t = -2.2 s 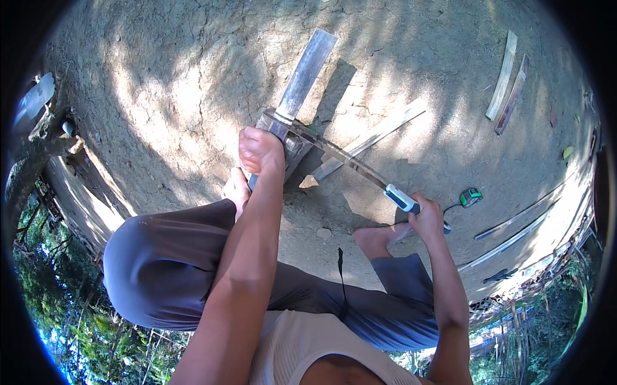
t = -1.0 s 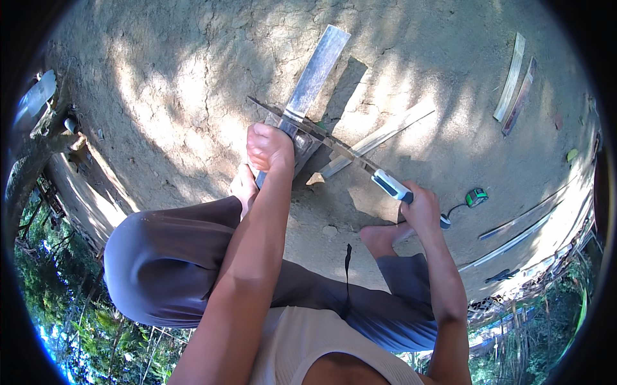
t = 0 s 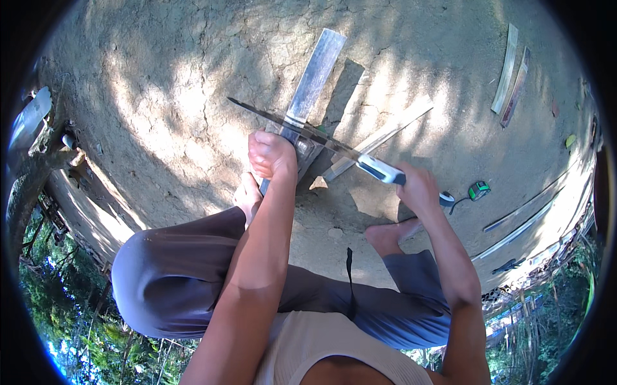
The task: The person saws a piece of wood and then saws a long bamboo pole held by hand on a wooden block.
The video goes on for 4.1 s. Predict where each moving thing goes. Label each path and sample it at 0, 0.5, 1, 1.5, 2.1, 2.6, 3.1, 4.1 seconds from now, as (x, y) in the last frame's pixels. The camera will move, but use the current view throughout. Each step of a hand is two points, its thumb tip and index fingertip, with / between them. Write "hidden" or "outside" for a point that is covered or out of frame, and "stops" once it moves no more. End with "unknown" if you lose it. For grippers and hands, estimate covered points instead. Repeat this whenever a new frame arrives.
pruning saw with black and white handle: (343, 150) (305, 133) (358, 157) (367, 160) (320, 133) (436, 116) (457, 110) (473, 130)
dark bamboo slat: (287, 136) (293, 136) (294, 135) (294, 133) (294, 131) (281, 138) (263, 140) (264, 122)
short bamboo piece: (316, 75) (319, 77) (316, 78) (316, 77) (318, 82) (334, 95) stops
bamboo slat with node, pale inside and dark outside: (378, 140) (378, 140) (378, 140) (378, 140) (378, 140) (378, 140) (378, 140) (429, 149)
left hand: (259, 133)/(264, 132) (261, 135)/(266, 134) (262, 134)/(267, 133) (260, 135)/(265, 134) (258, 133)/(266, 134) (255, 133)/(263, 134) (244, 129)/(250, 130) (249, 81)/(250, 65)
right hand: (394, 181)/(391, 172) (378, 178)/(376, 163) (400, 192)/(399, 181) (406, 193)/(404, 183) (381, 180)/(378, 169) (454, 162)/(459, 152) (462, 128)/(470, 114) (457, 181)/(453, 158)

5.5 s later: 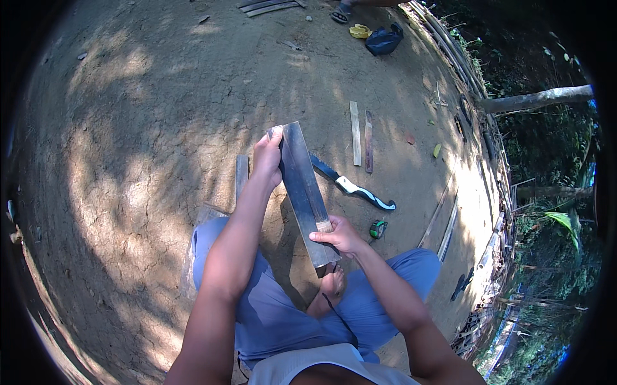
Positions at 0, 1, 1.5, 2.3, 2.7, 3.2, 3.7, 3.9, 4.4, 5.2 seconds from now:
dark bamboo slat: (301, 193) (280, 58) (279, 64) stops
short bamboo piece: (242, 175) (242, 175) (242, 167) (289, 119) (323, 112) (339, 114) (341, 113) (356, 115) (393, 139) (385, 148)
bamboo slat with node, pale inside and dark outside: (319, 204) (287, 68) (288, 73) (288, 73) (288, 73) (288, 73) (288, 73) (288, 73) (288, 73) (281, 71)
medium bamboo slat, pale inside and dark outside: hidden hidden (450, 245) (450, 245) (450, 239) (449, 241) (444, 216) (441, 204) (387, 185) (345, 169)
left hand: (281, 130)/(287, 133) (254, 136)/(243, 131) (247, 180)/(235, 169) (293, 138)/(279, 133) (336, 130)/(309, 113) (346, 133)/(330, 123) (347, 132)/(339, 110) (362, 140)/(355, 115) (415, 166)/(410, 162) (252, 98)/(246, 89)
right hand: (311, 236)/(310, 225) (290, 149)/(291, 146) (395, 245)/(392, 237) (404, 260)/(411, 258) (435, 263)/(440, 263) (438, 261)/(440, 262) (434, 252)/(440, 247) (434, 249)/(437, 245) (398, 229)/(393, 233) (379, 197)/(371, 196)

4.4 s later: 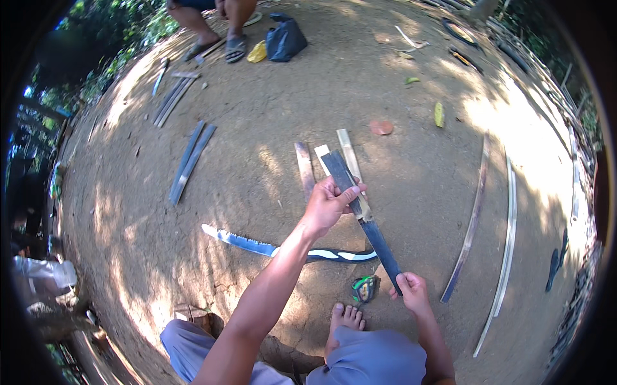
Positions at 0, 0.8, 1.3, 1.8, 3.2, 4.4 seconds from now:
short bamboo piece: (324, 162) (330, 174) stops
bamboo slat with node, pale inside and dark outside: (194, 164) (199, 160) (193, 168) (191, 193) (191, 233) (191, 233)
medium bamboo slat, pale inside and dark outside: (364, 219) (307, 215) (315, 211) (304, 228) (264, 278) (307, 167)
long tan bamboo pole: (510, 236) (510, 236) (510, 236) (510, 236) (510, 236) (508, 222)
left hand: (359, 189)/(358, 182) (187, 202)/(181, 196) (184, 199)/(188, 199) (184, 224)/(189, 223) (221, 265)/(221, 248) (194, 245)/(194, 242)
right hand: (399, 276)/(394, 282) (349, 246)/(343, 246) (353, 254)/(331, 266) (338, 259)/(327, 265) (320, 302)/(322, 303) (492, 284)/(499, 288)

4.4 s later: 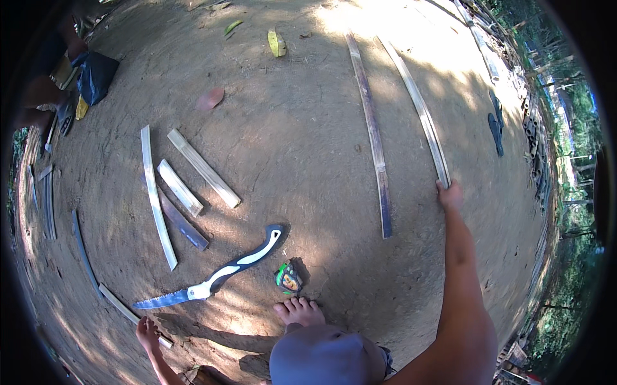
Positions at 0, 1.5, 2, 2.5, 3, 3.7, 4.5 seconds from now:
bamboo slat with node, pale inside and dark outside: (130, 315) (130, 315) (130, 315) (130, 315) (130, 315) (124, 359) outside
long tan bamboo pole: (422, 111) (235, 190) (135, 370) outside (156, 351) (111, 328) outside
left hand: (146, 320)/(145, 316) (168, 228)/(181, 213) (118, 371)/(115, 355) outside (142, 362)/(144, 354) (165, 379)/(156, 371) outside
right hand: (438, 180)/(449, 180) (329, 249)/(305, 264) (271, 268)/(255, 247) (266, 240)/(252, 226) (216, 355)/(215, 347) (138, 379)/(128, 361) outside

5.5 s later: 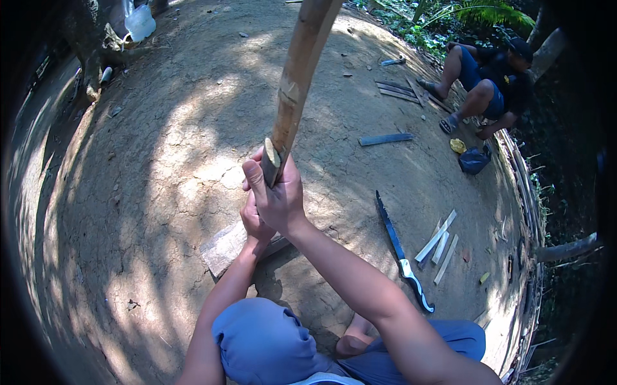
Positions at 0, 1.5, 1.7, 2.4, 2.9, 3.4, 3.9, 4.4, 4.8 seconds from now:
bamboo slat with node, pale inside and dark outside: (269, 171) (229, 177) (226, 189) (260, 187) (253, 234) (255, 233) (251, 232) stops
long tan bamboo pole: (294, 91) (196, 88) (182, 108) (320, 124) (311, 207) (306, 204) (304, 204) (300, 201) (299, 202)
left hand: (280, 198)/(268, 187) (260, 191)/(250, 182) (261, 196)/(252, 186) (249, 206)/(238, 201) (248, 243)/(239, 234) (251, 241)/(240, 234) (261, 239)/(240, 235) stops
right hand: (243, 164)/(253, 161) (222, 177)/(236, 173) (219, 185)/(235, 179) (256, 174)/(262, 162) (291, 214)/(292, 216) (288, 212)/(288, 214) (291, 208)/(291, 212) (290, 203)/(291, 208) (289, 203)/(288, 207)

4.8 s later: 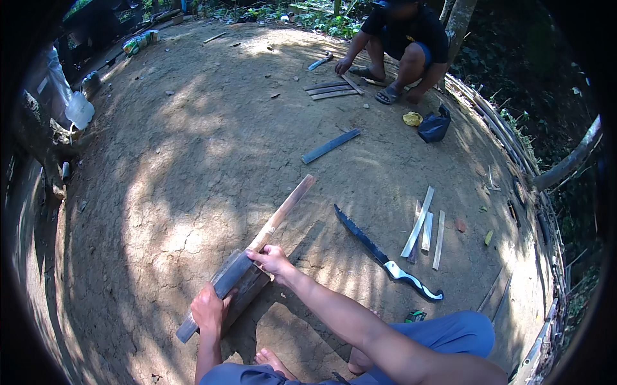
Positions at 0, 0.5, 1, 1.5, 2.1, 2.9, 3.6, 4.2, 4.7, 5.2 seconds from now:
pruning saw with black and white handle: (388, 264) (388, 264) (388, 264) (388, 264) (388, 264) (388, 264) (388, 264) (387, 269) (366, 290) (279, 288)
bamboo slat with node, pale inside and dark outside: (218, 291) (219, 292) (219, 295) (219, 292) (220, 299) (220, 295) (221, 291) (227, 286) (232, 287) (234, 288)
long tan bamboo pole: (256, 246) (256, 246) (255, 249) (255, 250) (255, 254) (257, 249) (257, 253) (256, 258) (258, 263) (258, 263)
left hand: (233, 293)/(212, 296) (233, 292)/(211, 295) (235, 293)/(212, 292) (237, 292)/(216, 288) (188, 321)/(176, 317) (176, 323)/(158, 316) (230, 247)/(233, 263) (230, 256)/(231, 263) (226, 259)/(228, 271) (227, 261)/(230, 272)
right hand: (246, 251)/(249, 254) (245, 252)/(247, 254) (247, 254)/(252, 255) (250, 252)/(253, 255) (256, 247)/(264, 252) (250, 253)/(252, 255) (244, 262)/(247, 262) (402, 291)/(411, 274) (369, 316)/(374, 304) (314, 314)/(314, 305)

